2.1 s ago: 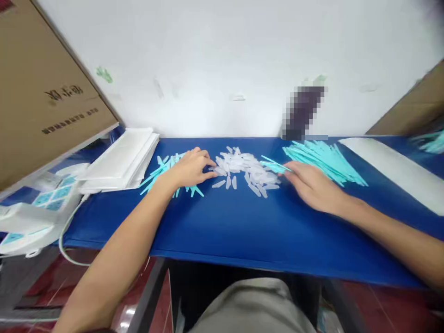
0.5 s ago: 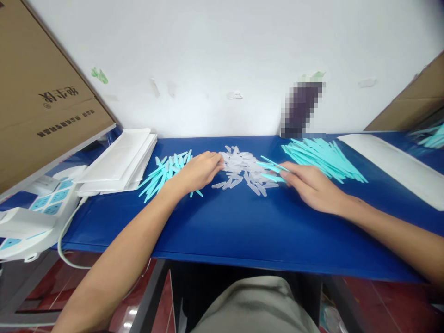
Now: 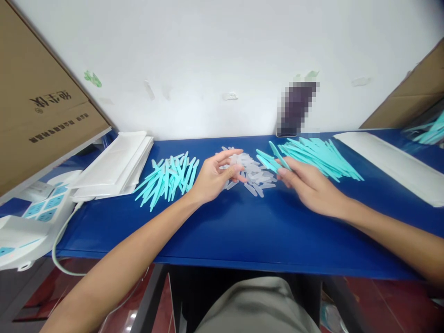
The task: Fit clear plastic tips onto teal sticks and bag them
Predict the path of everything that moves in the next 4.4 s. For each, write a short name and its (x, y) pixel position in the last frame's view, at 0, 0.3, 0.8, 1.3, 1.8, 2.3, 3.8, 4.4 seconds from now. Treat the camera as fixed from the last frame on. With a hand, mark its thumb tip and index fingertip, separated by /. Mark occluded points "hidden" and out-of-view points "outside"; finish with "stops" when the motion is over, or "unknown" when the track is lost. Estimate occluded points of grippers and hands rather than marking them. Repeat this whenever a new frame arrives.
small bunch of teal sticks: (273, 162) (270, 167) (269, 168) (271, 169) (272, 166) (278, 159) (267, 173) (268, 181)
teal stick: hidden hidden (265, 172) (265, 177) (262, 175) (201, 163) hidden hidden
clear plastic tips: (232, 164) (238, 162) (244, 163) (251, 174) (248, 168) (187, 140) hidden hidden
left hand: (248, 166)/(244, 154) (248, 162)/(239, 162) (252, 164)/(235, 165) (261, 173)/(253, 175) (255, 168)/(250, 173) (189, 133)/(192, 142) (244, 163)/(233, 180) (259, 177)/(246, 193)
right hand: (279, 170)/(281, 180) (277, 174)/(272, 181) (279, 177)/(267, 170) (277, 175)/(262, 167) (273, 177)/(268, 183) (279, 172)/(271, 177) (275, 181)/(258, 174) (275, 183)/(255, 176)

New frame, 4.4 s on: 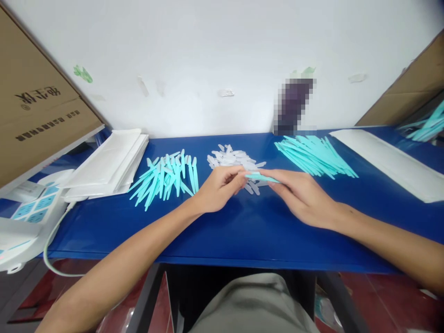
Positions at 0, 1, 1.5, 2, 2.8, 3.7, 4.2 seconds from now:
small bunch of teal sticks: (264, 179) (263, 203) (274, 182) (267, 172) (256, 199) (170, 145) (158, 153)
left hand: (255, 175)/(241, 191) (195, 144)/(193, 158) (252, 194)/(240, 201) (248, 197)/(244, 195) (252, 202)/(245, 203) (176, 120)/(168, 142) (154, 111)/(154, 136)
right hand: (271, 181)/(251, 174) (264, 202)/(253, 204) (264, 189)/(258, 186) (274, 175)/(267, 176) (263, 202)/(269, 206) (296, 156)/(303, 154) (299, 147)/(302, 151)

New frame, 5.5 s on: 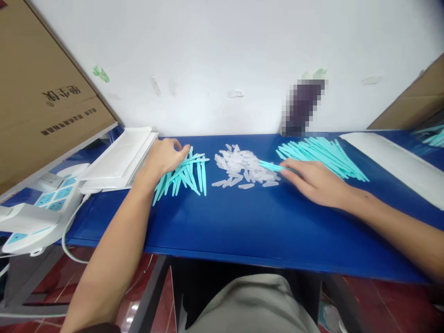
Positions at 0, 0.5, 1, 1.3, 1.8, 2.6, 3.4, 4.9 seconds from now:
pile of capped teal sticks: (178, 174) (178, 175) (177, 177) (171, 178) (168, 178) (175, 175) stops
few teal sticks: (272, 166) (272, 170) (271, 172) (270, 172) (269, 173) (271, 174) (270, 175) (189, 160)
left hand: (190, 147)/(182, 154) (193, 162)/(182, 170) (198, 167)/(179, 170) (185, 169)/(181, 165) (178, 165)/(171, 164) (197, 182)/(202, 180) (195, 208)/(179, 205) (181, 170)/(176, 156)
right hand: (282, 172)/(281, 176) (280, 174)/(279, 179) (279, 175)/(278, 180) (279, 176)/(277, 180) (279, 177)/(277, 182) (279, 177)/(277, 182) (279, 178)/(277, 183) (195, 168)/(203, 172)

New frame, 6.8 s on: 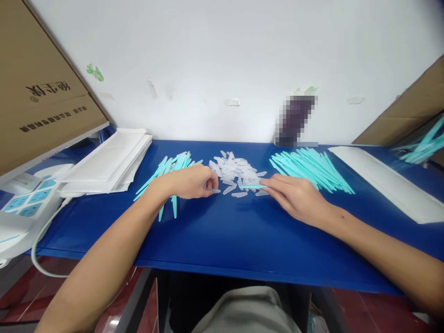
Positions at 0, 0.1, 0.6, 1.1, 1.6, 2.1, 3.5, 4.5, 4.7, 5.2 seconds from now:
few teal sticks: (255, 187) (255, 186) (269, 172) (267, 174) (268, 172) (264, 174) (264, 169) (258, 174) stops
few clear plastic tips: (215, 191) (221, 185) (241, 162) (243, 164) (242, 164) (242, 164) (239, 162) (243, 165) (244, 168) (247, 168)
left hand: (216, 194)/(215, 194) (224, 191)/(222, 188) (244, 162)/(238, 157) (250, 168)/(242, 163) (247, 168)/(239, 162) (247, 168)/(239, 161) (246, 166)/(237, 160) (249, 170)/(245, 157) (251, 171)/(245, 164) (248, 167)/(246, 162)
right hand: (267, 189)/(258, 188) (268, 188)/(259, 188) (271, 181)/(270, 187) (271, 183)/(263, 186) (270, 182)/(268, 187) (271, 184)/(258, 181) (274, 180)/(261, 168) (271, 185)/(257, 171) stops

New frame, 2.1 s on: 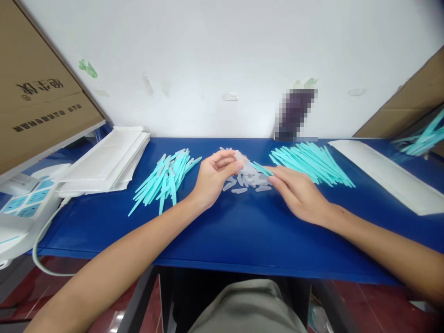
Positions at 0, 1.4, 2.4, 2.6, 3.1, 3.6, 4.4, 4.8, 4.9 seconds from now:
few teal sticks: (264, 169) (264, 164) (258, 169) (258, 172) (260, 172) (259, 180) (204, 171) hidden hidden
few clear plastic tips: (241, 159) (238, 157) (242, 161) (243, 163) (246, 163) (249, 176) (194, 140) hidden hidden
left hand: (246, 163)/(239, 157) (245, 161)/(236, 155) (249, 165)/(244, 152) (250, 166)/(244, 159) (248, 162)/(245, 157) (261, 182)/(253, 177) (196, 126)/(201, 146) (170, 132)/(170, 142) (179, 142)/(175, 148)
right hand: (271, 179)/(258, 176) (274, 175)/(260, 163) (271, 180)/(256, 166) (270, 181)/(256, 167) (270, 180)/(256, 167) (270, 189)/(254, 177) (290, 161)/(286, 162) (285, 171)/(286, 177) (284, 172)/(284, 177)

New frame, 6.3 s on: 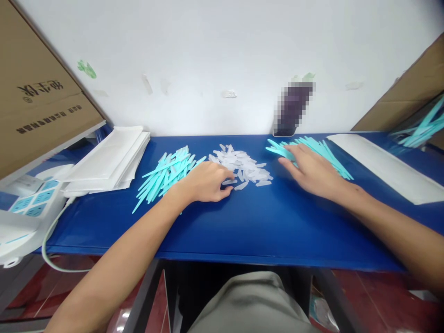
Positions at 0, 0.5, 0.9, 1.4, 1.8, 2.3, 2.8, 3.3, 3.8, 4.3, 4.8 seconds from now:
few teal sticks: (279, 150) (271, 153) (271, 157) (275, 153) (273, 153) (262, 182) (258, 189) (256, 191) (250, 194) (244, 190) (218, 145)
clear plastic tip: hidden hidden (240, 188) (249, 196) (251, 203) (248, 197) (244, 191) (244, 192) (244, 194) hidden hidden
left hand: (229, 187)/(231, 183) (229, 178)/(232, 180) (235, 188)/(245, 190) (244, 197)/(256, 190) (251, 203)/(254, 207) (247, 199)/(247, 201) (241, 192)/(242, 196) (244, 194)/(243, 196) (242, 193)/(244, 199) (244, 193)/(250, 189) (204, 154)/(205, 151)
right hand: (284, 159)/(280, 151) (281, 160)/(272, 158) (280, 163)/(276, 167) (282, 161)/(280, 166) (281, 161)/(279, 166) (273, 183)/(266, 185) (270, 191)/(264, 192) (270, 192)/(262, 190) (261, 196)/(257, 197) (256, 197)/(252, 193) (292, 159)/(298, 156)

